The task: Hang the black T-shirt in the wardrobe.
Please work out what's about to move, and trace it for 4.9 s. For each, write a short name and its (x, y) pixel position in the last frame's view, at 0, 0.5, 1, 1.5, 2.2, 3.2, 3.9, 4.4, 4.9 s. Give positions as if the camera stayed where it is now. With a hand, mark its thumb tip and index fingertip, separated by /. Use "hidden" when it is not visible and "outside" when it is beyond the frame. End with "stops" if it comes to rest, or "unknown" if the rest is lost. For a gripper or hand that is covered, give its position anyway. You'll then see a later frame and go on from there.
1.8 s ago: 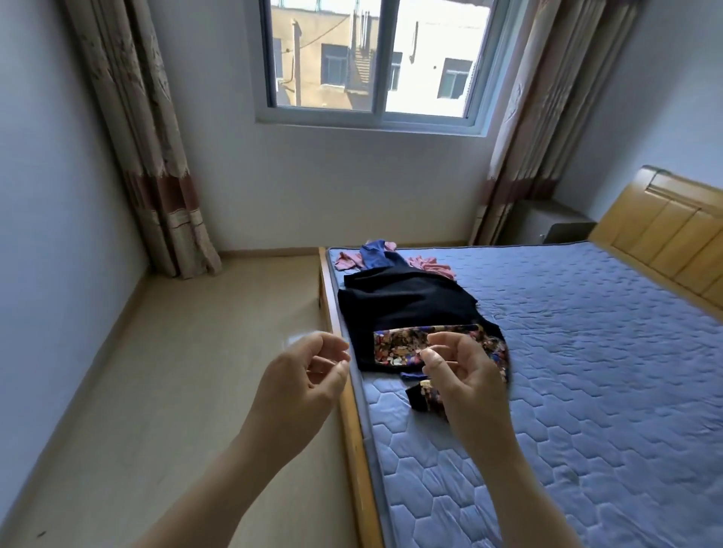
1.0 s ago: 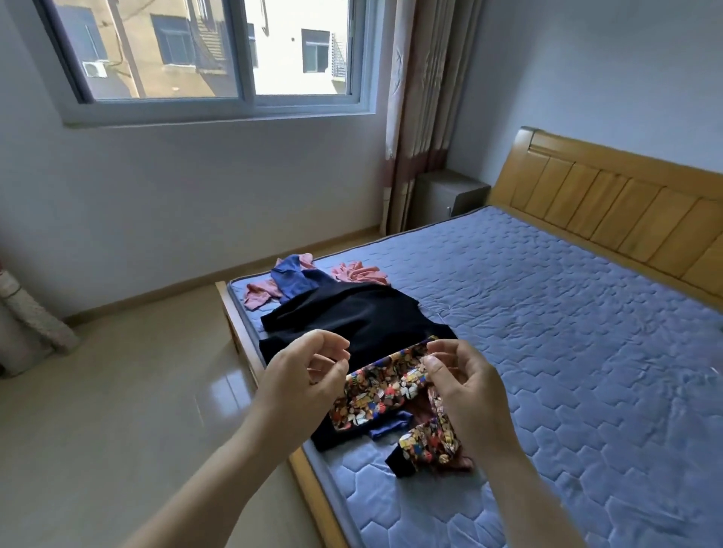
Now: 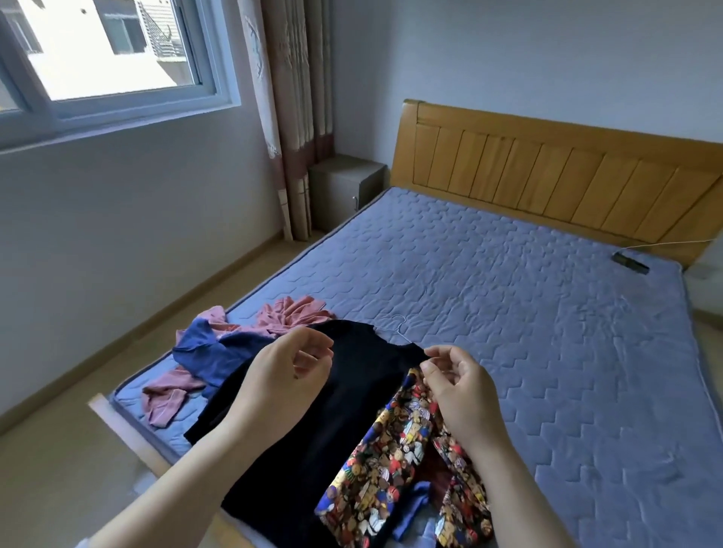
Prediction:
black T-shirt with patterned sleeve: (328, 424) (328, 424) (328, 424) (328, 424) (328, 424) (367, 375) (360, 362) (338, 333) (231, 322)
white wire hanger: (400, 336) (400, 336) (400, 336) (400, 336) (400, 336) (403, 334) (404, 335) (400, 304) (387, 288)
left hand: (328, 362)/(335, 352) (343, 308)/(349, 301) (318, 288)/(323, 284) (333, 324)/(337, 321) (363, 332)/(360, 322) (369, 325)/(362, 328) (365, 314)/(355, 318) (349, 281)/(339, 286) (292, 259)/(283, 268)
right hand: (426, 362)/(423, 355) (407, 323)/(406, 318) (368, 307)/(366, 304) (381, 336)/(381, 333) (382, 346)/(391, 341) (412, 345)/(422, 341) (413, 335)/(415, 343) (411, 311)/(416, 321) (364, 311)/(375, 327)

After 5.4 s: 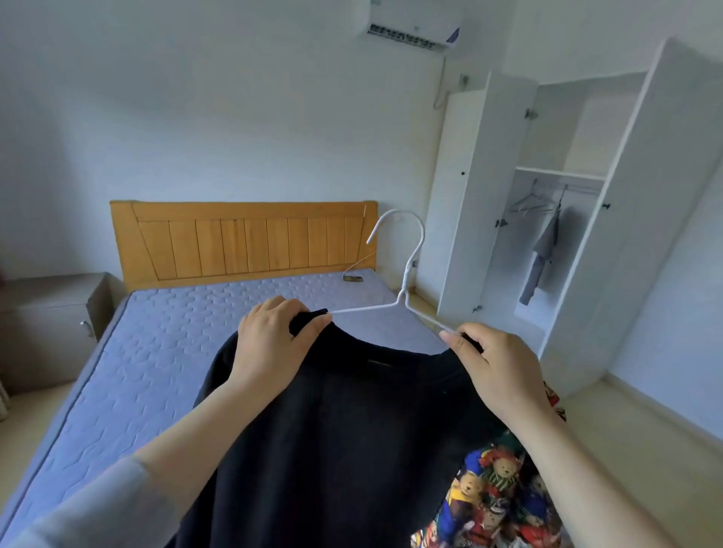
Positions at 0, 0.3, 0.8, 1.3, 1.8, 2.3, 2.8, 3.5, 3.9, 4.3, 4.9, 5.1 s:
black T-shirt with patterned sleeve: (356, 452) (491, 467) (719, 524) outside outside outside outside (681, 312) (613, 286) (562, 270) (512, 248) (497, 239)
white wire hanger: (403, 294) (595, 303) outside outside outside outside outside outside (651, 213) (587, 204) (523, 188) (508, 181)
left hand: (324, 313)/(310, 325) (497, 314)/(470, 323) outside outside outside outside outside (696, 241)/(692, 242) (623, 224)/(619, 225) (568, 214)/(564, 216) (510, 201)/(507, 204) (494, 192)/(492, 195)
right hand: (445, 332)/(463, 360) (670, 357)/(692, 401) outside outside outside outside outside outside (675, 224)/(679, 232) (610, 214)/(605, 215) (548, 196)/(542, 192) (530, 192)/(529, 188)

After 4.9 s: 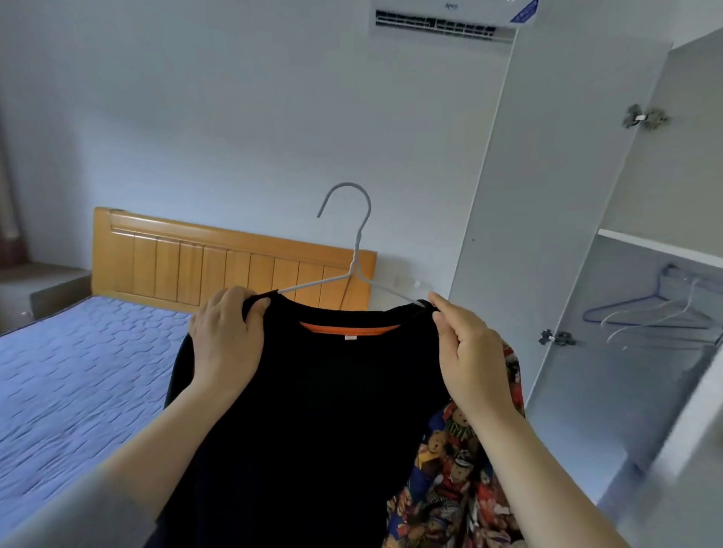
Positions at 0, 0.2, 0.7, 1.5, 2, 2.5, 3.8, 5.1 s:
black T-shirt with patterned sleeve: (328, 435) (339, 384) (394, 345) (542, 338) (573, 326) (632, 368) (694, 382) (673, 369)
white wire hanger: (355, 267) (371, 243) (435, 249) (588, 258) (630, 270) (721, 321) outside outside
left hand: (258, 297)/(258, 304) (287, 263)/(286, 269) (376, 258)/(375, 259) (558, 270)/(555, 277) (630, 296)/(629, 300) (699, 339)/(711, 340) (667, 360)/(670, 357) (650, 335)/(650, 337)
right hand: (437, 313)/(430, 293) (433, 285)/(428, 271) (476, 275)/(472, 273) (646, 304)/(648, 295) (659, 299)/(677, 306) outside outside outside

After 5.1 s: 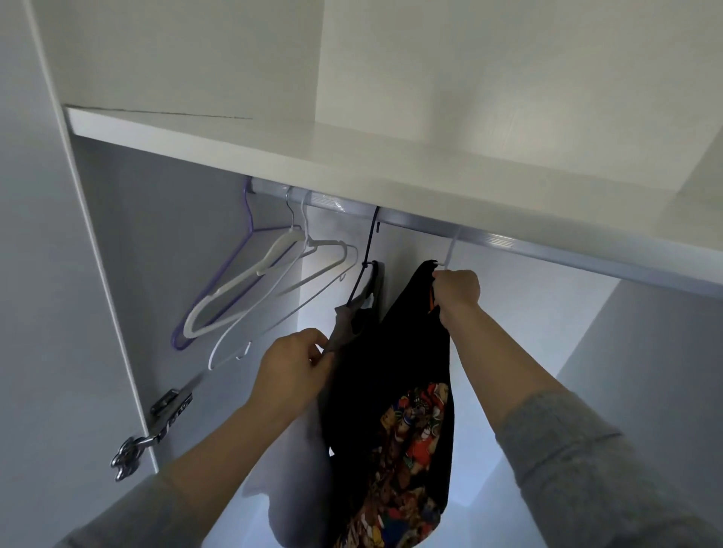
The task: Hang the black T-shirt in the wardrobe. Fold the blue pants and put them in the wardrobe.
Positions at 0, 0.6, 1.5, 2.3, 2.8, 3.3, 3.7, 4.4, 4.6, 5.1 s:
black T-shirt with patterned sleeve: (398, 401) (416, 415) (482, 424) (482, 424) hidden hidden hidden hidden hidden hidden
white wire hanger: (445, 264) (446, 281) (506, 319) hidden hidden hidden hidden hidden hidden hidden
left hand: (329, 349)/(329, 350) (337, 364)/(334, 355) (562, 500)/(563, 474) unknown
right hand: (437, 269)/(437, 279) (442, 303)/(453, 292) outside unknown

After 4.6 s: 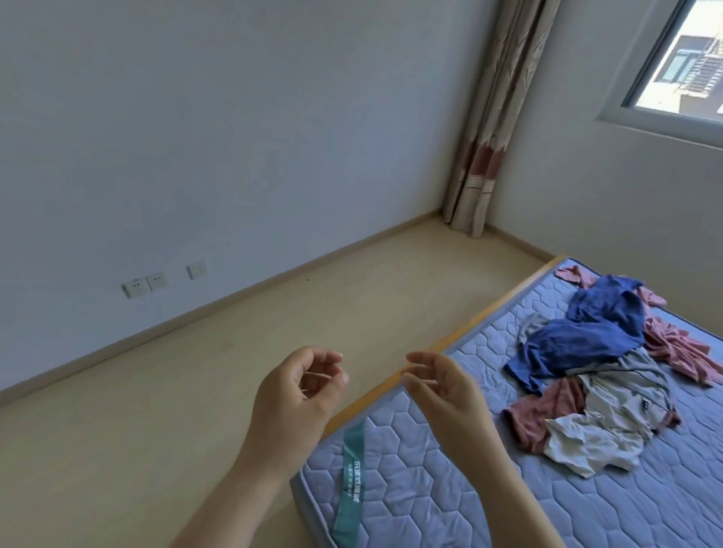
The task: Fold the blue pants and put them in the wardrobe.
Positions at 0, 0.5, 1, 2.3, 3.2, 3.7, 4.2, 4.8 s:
left hand: (343, 373)/(345, 363) (248, 262)/(248, 254) (266, 189)/(266, 182) (431, 170)/(432, 165) (523, 174)/(526, 171) (577, 194)/(580, 190) (611, 214)/(614, 212) (627, 246)/(630, 245)
right hand: (405, 375)/(406, 358) (300, 273)/(302, 262) (299, 202)/(303, 194) (448, 191)/(454, 189) (532, 201)/(537, 200) (589, 227)/(594, 227) (606, 245)/(611, 247) (627, 274)/(632, 276)

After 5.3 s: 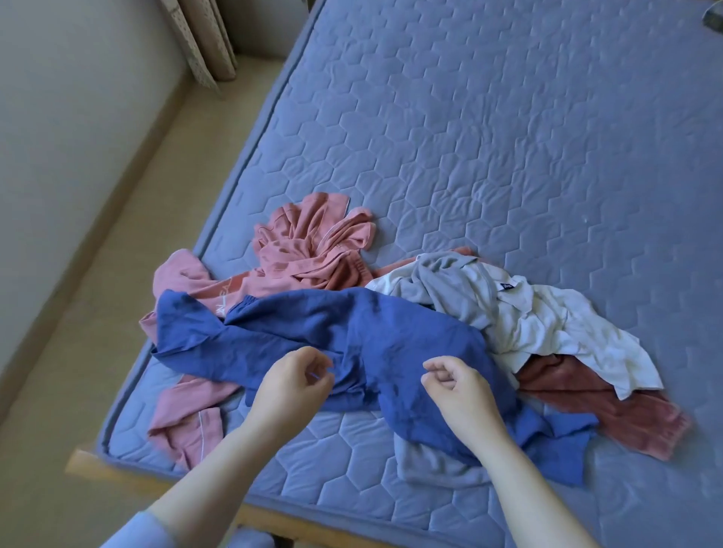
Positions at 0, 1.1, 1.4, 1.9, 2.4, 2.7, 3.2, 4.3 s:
blue pants: (373, 348) (373, 348) (366, 351) (363, 384) (349, 391) (347, 385) (304, 370) (321, 383)
left hand: (326, 375)/(330, 371) (314, 360)/(319, 357) (337, 354)/(335, 341) (361, 367)/(346, 337) (337, 406)/(326, 392) (317, 366)/(312, 357) (275, 347)/(269, 332) (288, 343)/(278, 338)
right hand: (426, 377)/(422, 368) (388, 342)/(393, 339) (386, 351)/(389, 356) (381, 425)/(384, 426) (379, 411)/(386, 416) (385, 411)/(390, 413) (316, 346)/(330, 319) (342, 358)/(347, 362)

